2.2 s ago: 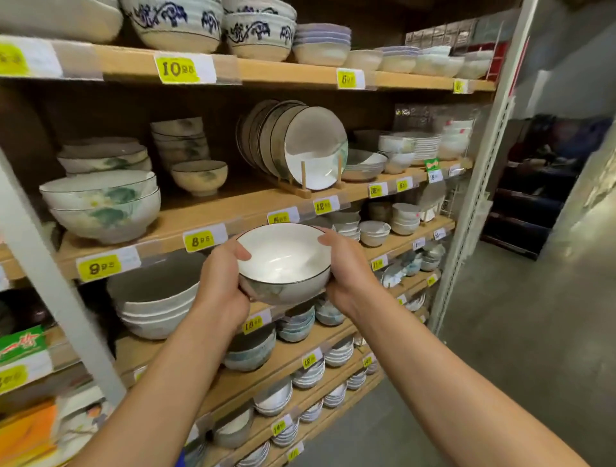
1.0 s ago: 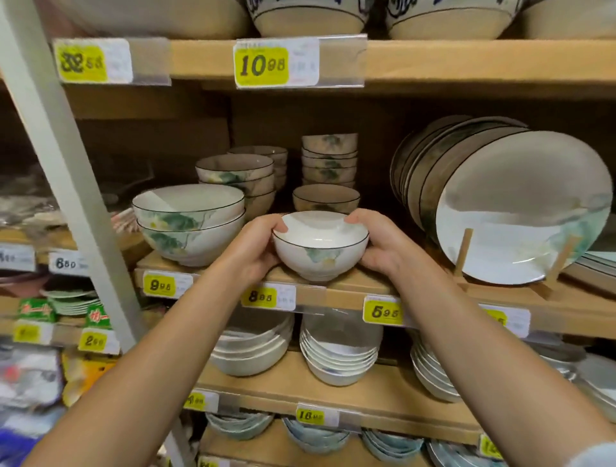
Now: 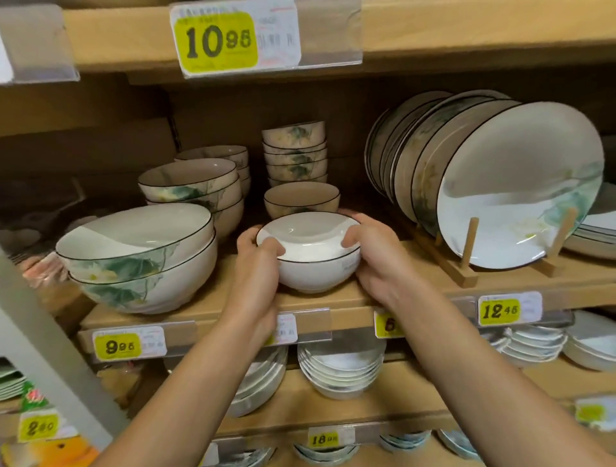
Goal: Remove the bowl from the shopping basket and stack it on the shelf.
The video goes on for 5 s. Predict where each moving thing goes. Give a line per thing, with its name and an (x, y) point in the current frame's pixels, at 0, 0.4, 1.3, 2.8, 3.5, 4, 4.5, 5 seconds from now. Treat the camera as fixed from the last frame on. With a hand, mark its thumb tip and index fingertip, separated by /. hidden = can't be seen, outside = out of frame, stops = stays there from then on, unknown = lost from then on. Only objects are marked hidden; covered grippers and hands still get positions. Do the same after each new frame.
white lotus-pattern bowl with dark rim: (310, 252) (315, 253) (306, 152) (304, 187) (298, 192) stops
left hand: (279, 255)/(274, 229) (277, 244)/(292, 229) (256, 116)/(270, 119) (257, 146)/(252, 154) outside unknown
right hand: (343, 250)/(330, 221) (338, 219)/(344, 206) (343, 112)/(332, 121) (336, 138)/(339, 134) (111, 417)/(60, 439) outside outside outside

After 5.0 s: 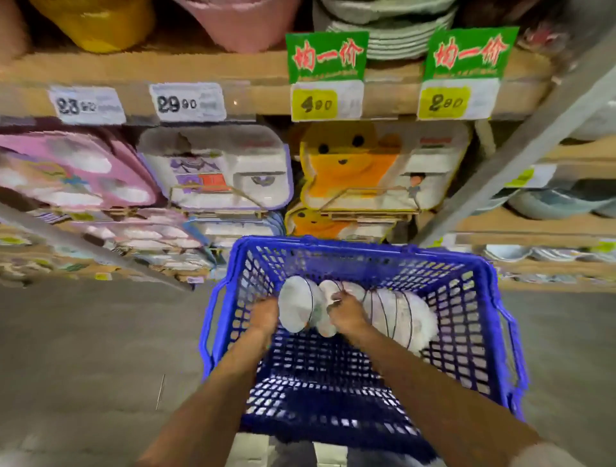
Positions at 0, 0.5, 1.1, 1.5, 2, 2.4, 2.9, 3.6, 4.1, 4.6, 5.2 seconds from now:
white lotus-pattern bowl with dark rim: (300, 304) (297, 302) (307, 289) (361, 254) outside hidden hidden hidden outside outside outside
left hand: (273, 298)/(283, 301) (288, 288)/(280, 290) (277, 269)/(289, 263) (307, 200)/(337, 200) outside unknown
right hand: (328, 307)/(328, 302) (314, 309)/(323, 282) (337, 287)/(329, 268) (431, 223)/(395, 217) outside unknown

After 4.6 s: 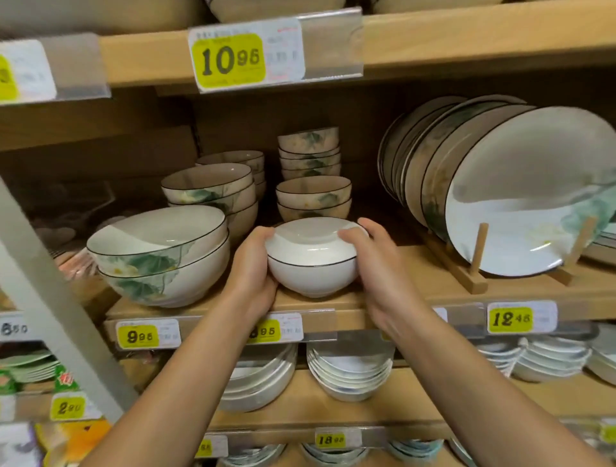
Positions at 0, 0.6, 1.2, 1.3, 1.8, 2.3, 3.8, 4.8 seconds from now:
white lotus-pattern bowl with dark rim: (314, 256) (329, 258) (333, 251) (335, 253) (333, 249) (323, 162) (313, 178) (309, 177)
left hand: (281, 234)/(298, 230) (290, 243)/(301, 228) (297, 243)/(301, 225) (302, 248)/(296, 230) (294, 230)/(303, 225) (270, 139)/(305, 139) (276, 168)/(279, 168) (217, 185)/(281, 192)
right hand: (343, 233)/(349, 215) (356, 248)/(365, 224) (358, 243)/(367, 218) (368, 245)/(358, 221) (362, 226)/(356, 214) (375, 129)/(353, 134) (363, 147)/(345, 166) (340, 183)/(325, 177)

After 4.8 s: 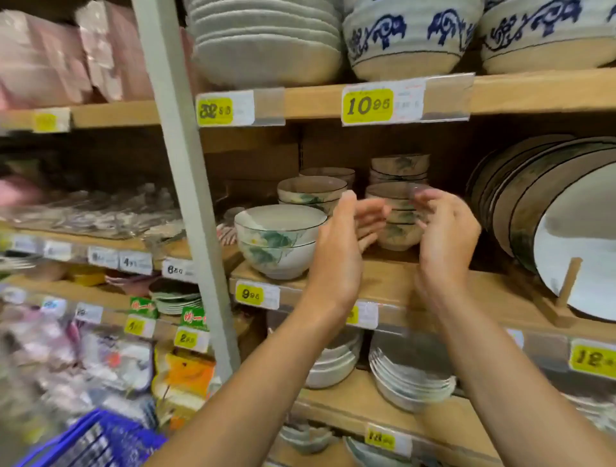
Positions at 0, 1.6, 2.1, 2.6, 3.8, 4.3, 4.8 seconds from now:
white lotus-pattern bowl with dark rim: hidden outside outside outside outside (360, 408) (406, 271)
left hand: (342, 191)/(386, 202) outside unknown
right hand: (430, 203)/(417, 196) outside unknown

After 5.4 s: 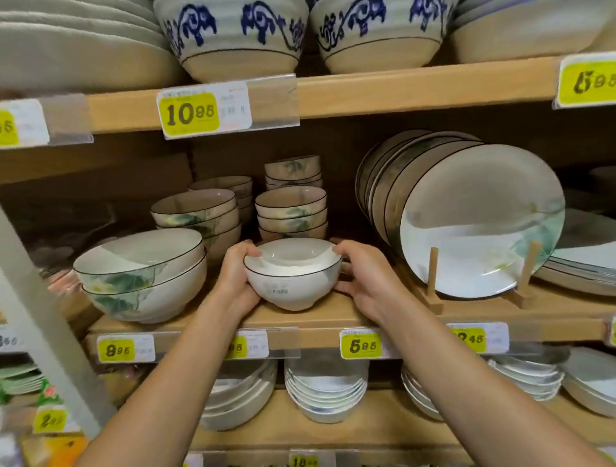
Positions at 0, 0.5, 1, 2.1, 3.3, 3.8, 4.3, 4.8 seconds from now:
white lotus-pattern bowl with dark rim: (293, 273) (285, 272) (288, 270) (284, 274) (293, 189) stops
left hand: (260, 258)/(271, 245) (259, 248)/(271, 244) (255, 272)/(264, 251) (249, 261)/(258, 257) (255, 179)/(255, 177) (259, 172)/(267, 179) (222, 190)/(256, 182) outside
right hand: (331, 252)/(325, 244) (325, 253)/(318, 251) (323, 249)/(315, 250) (310, 247)/(310, 247) (324, 157)/(315, 167) (320, 161)/(311, 171) (324, 187)/(308, 190) (202, 425)/(177, 442)

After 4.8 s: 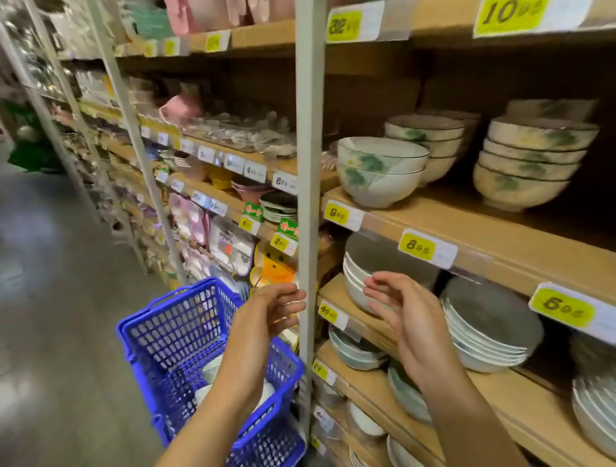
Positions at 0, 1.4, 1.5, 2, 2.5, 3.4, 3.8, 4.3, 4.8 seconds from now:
white lotus-pattern bowl with dark rim: (215, 369) (215, 369) (215, 369) (221, 365) (219, 352) (208, 302) (185, 339) (283, 374) (464, 253)
left hand: (272, 293)/(299, 289) (165, 317)/(170, 322) (177, 321)/(180, 324) (212, 368)/(213, 381) (204, 352)/(210, 346) (208, 281)/(228, 280) (206, 284)/(182, 307) (294, 278)/(308, 302) (443, 186)/(475, 196)
right hand: (384, 282)/(370, 279) (226, 345)/(221, 351) (228, 346)/(224, 345) (234, 352)/(244, 356) (236, 349)/(240, 353) (227, 294)/(233, 293) (245, 347)/(241, 330) (419, 401)/(382, 357) (600, 221)/(542, 220)

